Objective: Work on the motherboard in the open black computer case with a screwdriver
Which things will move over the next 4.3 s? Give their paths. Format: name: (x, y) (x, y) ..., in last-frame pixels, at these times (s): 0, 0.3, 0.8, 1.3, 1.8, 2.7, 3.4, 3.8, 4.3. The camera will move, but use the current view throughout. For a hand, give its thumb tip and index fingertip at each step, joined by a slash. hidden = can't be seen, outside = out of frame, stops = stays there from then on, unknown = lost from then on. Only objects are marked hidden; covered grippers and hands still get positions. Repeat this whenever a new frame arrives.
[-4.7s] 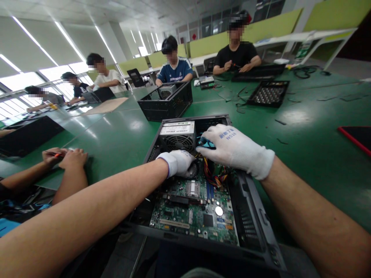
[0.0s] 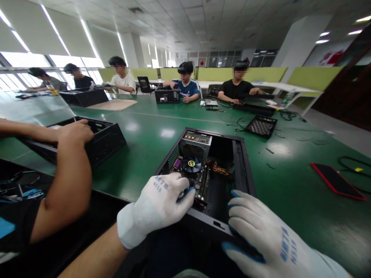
black computer case with dark motherboard: (206, 181) (206, 183) (202, 181) (198, 184) (199, 182) (199, 188) stops
round CPU cooler with blue fan: (191, 165) (191, 165) (191, 165) (191, 165) (191, 165) (191, 165) (189, 167) (191, 166) (200, 177)
left hand: (192, 190)/(181, 197) (191, 193)/(181, 200) (177, 181)/(172, 186) (172, 171)/(167, 177) (167, 163)/(163, 167) (172, 170)/(169, 177) stops
right hand: (228, 245)/(225, 227) (228, 256)/(225, 232) (221, 265)/(214, 225) (217, 197)/(216, 201) (206, 200)/(207, 198) (207, 199)/(211, 201) (194, 172)/(196, 171) (198, 175)/(199, 172) (210, 187)/(211, 185)

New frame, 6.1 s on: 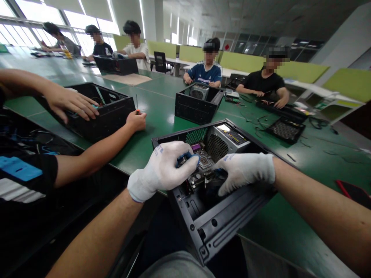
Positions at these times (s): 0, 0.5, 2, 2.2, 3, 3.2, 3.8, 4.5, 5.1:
round CPU cooler with blue fan: (216, 184) (215, 184) (216, 192) stops
left hand: (197, 157)/(190, 164) (197, 158)/(190, 164) (208, 166)/(207, 160) (206, 169)/(207, 159) (208, 163)/(205, 158) stops
right hand: (222, 194)/(215, 180) (221, 194)/(210, 183) (241, 146)/(244, 157) (242, 146)/(244, 155) (237, 151)/(240, 157) stops

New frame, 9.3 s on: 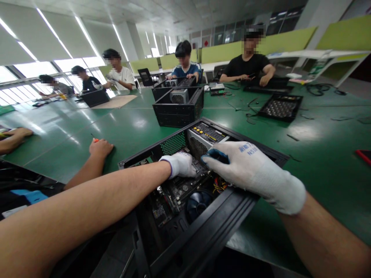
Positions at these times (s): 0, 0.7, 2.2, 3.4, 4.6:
black computer case with dark motherboard: (192, 193) (192, 193) (125, 157) (76, 142) (76, 142)
black computer case with graphics card: (179, 107) (179, 107) (179, 107) (179, 121) (207, 188)
left hand: (197, 173)/(193, 168) (202, 167)/(194, 165) unknown
right hand: (202, 158)/(215, 163) (203, 157)/(213, 160) (142, 148)/(158, 128) (176, 125)/(185, 119) outside/(243, 264)

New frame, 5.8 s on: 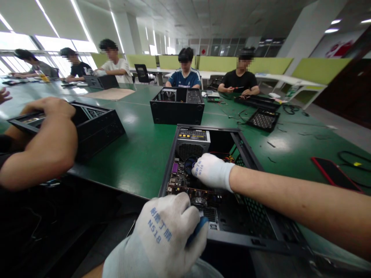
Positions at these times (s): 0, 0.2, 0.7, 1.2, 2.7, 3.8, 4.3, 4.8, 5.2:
round CPU cooler with blue-labelled fan: (192, 166) (198, 163) (216, 155) (217, 149) hidden hidden hidden hidden hidden
left hand: (203, 221)/(192, 229) (203, 221)/(192, 229) (202, 220)/(193, 228) (202, 218)/(192, 228) (197, 173)/(200, 164) (192, 171)/(195, 165) (193, 174)/(196, 166) stops
right hand: (200, 175)/(201, 177) (204, 178)/(204, 175) (218, 161)/(220, 159) (213, 154)/(217, 149) (220, 147)/(220, 145) (220, 151)/(220, 146) stops

